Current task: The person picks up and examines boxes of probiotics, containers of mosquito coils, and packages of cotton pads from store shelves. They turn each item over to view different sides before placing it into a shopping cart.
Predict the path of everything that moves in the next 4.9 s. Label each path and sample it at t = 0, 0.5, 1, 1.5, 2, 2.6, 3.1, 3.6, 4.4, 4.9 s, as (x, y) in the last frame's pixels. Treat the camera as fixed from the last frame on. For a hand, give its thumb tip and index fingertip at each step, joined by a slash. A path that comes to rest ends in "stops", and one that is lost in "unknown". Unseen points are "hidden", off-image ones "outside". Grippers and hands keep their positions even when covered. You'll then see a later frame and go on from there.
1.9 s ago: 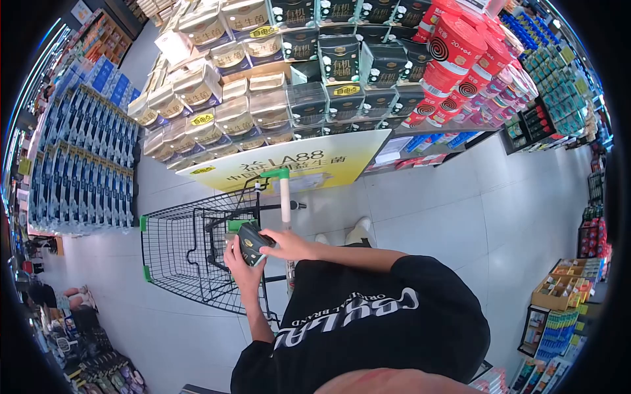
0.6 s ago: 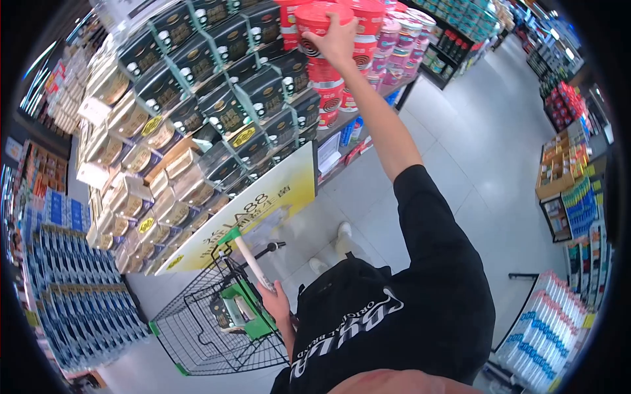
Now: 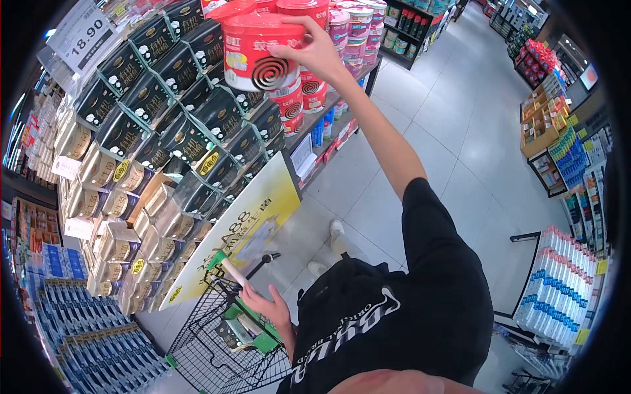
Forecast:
wire shopping cart with green trim: (229, 335) (224, 341) (224, 341) (224, 341) (226, 343) (229, 345) (241, 325) (275, 308) stops
red mosquito coil tub: (262, 52) (294, 237) (289, 243) (247, 339) (271, 343) (263, 341) (290, 332) stops
left hand: (269, 287)/(247, 285) (305, 259)/(258, 242) (260, 280)/(235, 264) (230, 376)/(228, 349) (265, 363)/(269, 360) (274, 342)/(277, 340) (292, 313)/(290, 316) (297, 196)/(282, 197) (361, 96)/(357, 99) (391, 150)/(391, 158)
right hand: (272, 54)/(283, 25) (281, 223)/(267, 232) (277, 210)/(267, 218) (259, 362)/(219, 359) (278, 339)/(275, 333) (286, 325)/(281, 325) (447, 176)/(443, 174) (431, 207)/(429, 208) (400, 20)/(401, 11) (383, 14)/outside

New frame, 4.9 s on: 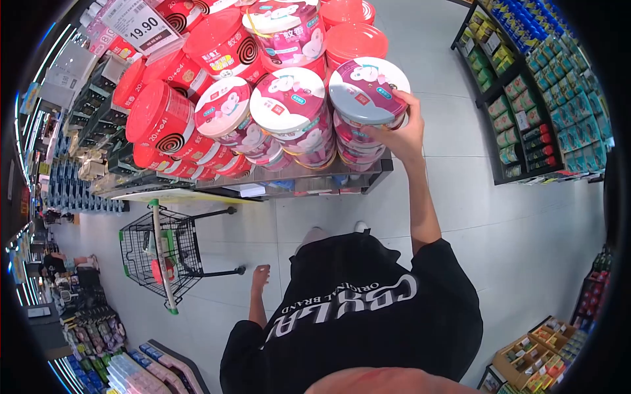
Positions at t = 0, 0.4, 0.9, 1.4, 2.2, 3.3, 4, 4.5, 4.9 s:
wire shopping cart with green trim: (158, 254) (158, 254) (158, 254) (158, 254) (158, 254) (128, 259) (114, 257) (118, 262) (118, 262)
dark green cotton pad package: (151, 243) (151, 243) (151, 243) (151, 243) (151, 243) (151, 243) (138, 256) (115, 245) (105, 211)
pink mosquito coil tub with white lid: (369, 97) (394, 186) (357, 234) (256, 310) (181, 343) (136, 280) (116, 279) stops
left hand: (268, 263)/(269, 266) (362, 227)/(337, 183) (319, 259)/(315, 223) (248, 321)/(260, 302) (188, 353)/(192, 337) (132, 288)/(135, 293) (129, 256)/(121, 250) (107, 255)/(98, 249) (114, 253)/(107, 248)
right hand: (364, 130)/(396, 91) (436, 164)/(402, 146) (380, 216)/(359, 193) (280, 327)/(247, 310) (169, 255)/(147, 249) (149, 265)/(147, 264) (126, 267)/(123, 265) (100, 255)/(101, 243) (98, 225)/(92, 215)

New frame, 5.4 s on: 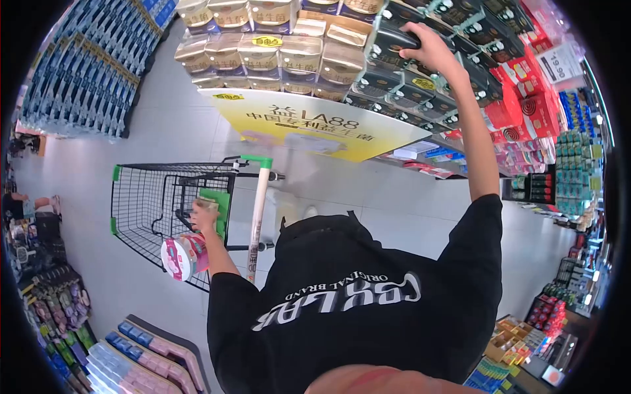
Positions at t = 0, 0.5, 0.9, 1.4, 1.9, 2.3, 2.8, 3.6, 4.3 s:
gold probiotic pad package: (205, 210) (240, 156) (314, 28) (325, 22) (324, 28) stops
pink mosquito coil tub with white lid: (183, 257) (183, 257) (185, 257) (198, 259) (203, 258) (205, 232) (304, 210) (355, 227) (470, 273)
left hand: (219, 209)/(195, 202) (250, 177)/(211, 159) (172, 235)/(154, 239) (185, 272)/(188, 269) (193, 277)/(194, 266) (191, 256)/(202, 234) (301, 257)/(265, 224) (337, 194)/(352, 206) (482, 251)/(475, 247)
right hand: (404, 51)/(402, 29) (255, 169)/(253, 139) (304, 62)/(317, 17) (312, 46)/(326, 2) (263, 236)/(246, 216) (231, 256)/(200, 210) (325, 174)/(293, 167) (377, 219)/(363, 216) (473, 276)/(473, 265)

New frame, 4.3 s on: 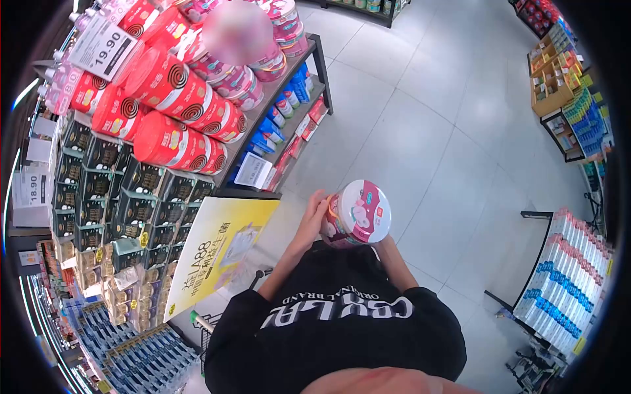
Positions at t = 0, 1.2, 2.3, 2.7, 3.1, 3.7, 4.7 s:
wire shopping cart with green trim: (209, 335) (209, 335) (209, 335) (209, 335) (209, 335) (204, 371) (192, 392)
red mosquito coil tub: (258, 363) (258, 363) (258, 363) (258, 363) (258, 363) (256, 363) (228, 365)
pink mosquito coil tub with white lid: (356, 214) outside outside outside hidden hidden hidden
left hand: (319, 198)/(324, 192) (292, 5)/(263, 6) (393, 204)/(395, 209) (370, 234)/(373, 235) (328, 315)/(331, 316) (246, 363)/(249, 377) (223, 386)/(221, 374)
right hand: (369, 204)/(356, 197) outside (300, 134)/(287, 138) (293, 215)/(287, 226) (230, 304)/(223, 313) (230, 337)/(222, 341) (196, 344)/(204, 345)

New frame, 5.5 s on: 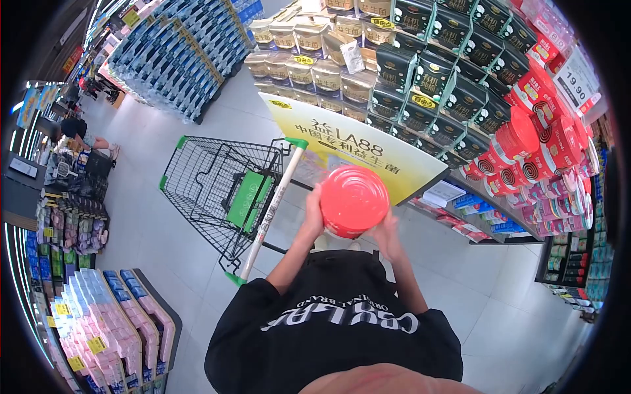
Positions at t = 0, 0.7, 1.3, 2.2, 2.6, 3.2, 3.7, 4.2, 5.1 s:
wire shopping cart with green trim: (232, 192) (233, 183) (233, 184) (224, 188) (222, 184) (222, 184) (222, 184) (222, 184) (232, 183)
dark green cotton pad package: (395, 69) (395, 69) (395, 69) (395, 69) (395, 69) (395, 69) (395, 69) (395, 69) (373, 70)
gold probiotic pad package: (342, 50) (342, 50) (342, 50) (339, 46) (314, 68) (316, 178) (239, 184) (252, 185) (264, 184)
red mosquito coil tub: (354, 201) (432, 179) (541, 120) (538, 113) stops
left hand: (318, 186)/(334, 180) (279, 215)/(268, 210) (280, 215)/(269, 211) (277, 214)/(268, 209) (273, 198)/(258, 177) (305, 197)/(290, 162) (230, 187)/(214, 169) (254, 186)/(243, 173) (290, 204)/(280, 186)
right hand: (380, 218)/(375, 195) (468, 190)/(451, 177) (547, 136)/(544, 133) (324, 53)/(327, 32) (291, 70)/(306, 42) (329, 159)/(309, 155) (236, 201)/(240, 177) (293, 194)/(285, 180) (377, 59)/(387, 48)

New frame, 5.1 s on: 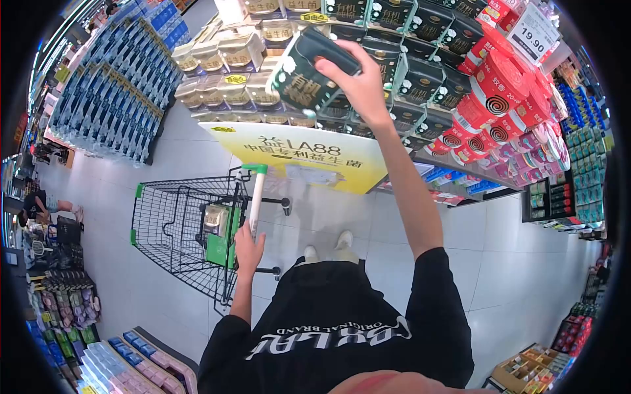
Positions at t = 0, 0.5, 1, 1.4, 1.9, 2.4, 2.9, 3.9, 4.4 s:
wire shopping cart with green trim: (197, 231) (184, 253) (189, 236) (200, 244) (215, 237) (224, 225) stops
dark green cotton pad package: (314, 73) (242, 239) (241, 194) stops
red mosquito coil tub: (501, 87) (501, 87) (501, 87) (501, 87) (501, 87) (501, 87) (496, 85) (475, 181) (457, 241)
left hand: (261, 236)/(246, 220) (234, 265)/(206, 250) (222, 235)/(206, 235) (251, 243)/(240, 239) (261, 249)/(250, 243) (284, 246)/(269, 233) (521, 130)/(512, 83) (496, 193)/(485, 158) (468, 237)/(455, 220)
right hand: (319, 66)/(328, 49) (234, 260)/(233, 243) (254, 272)/(242, 265) (265, 271)/(256, 268) (273, 276)/(267, 272) (334, 277)/(323, 271) (447, 264)/(442, 257) (525, 206)/(506, 191) (500, 229)/(483, 213)

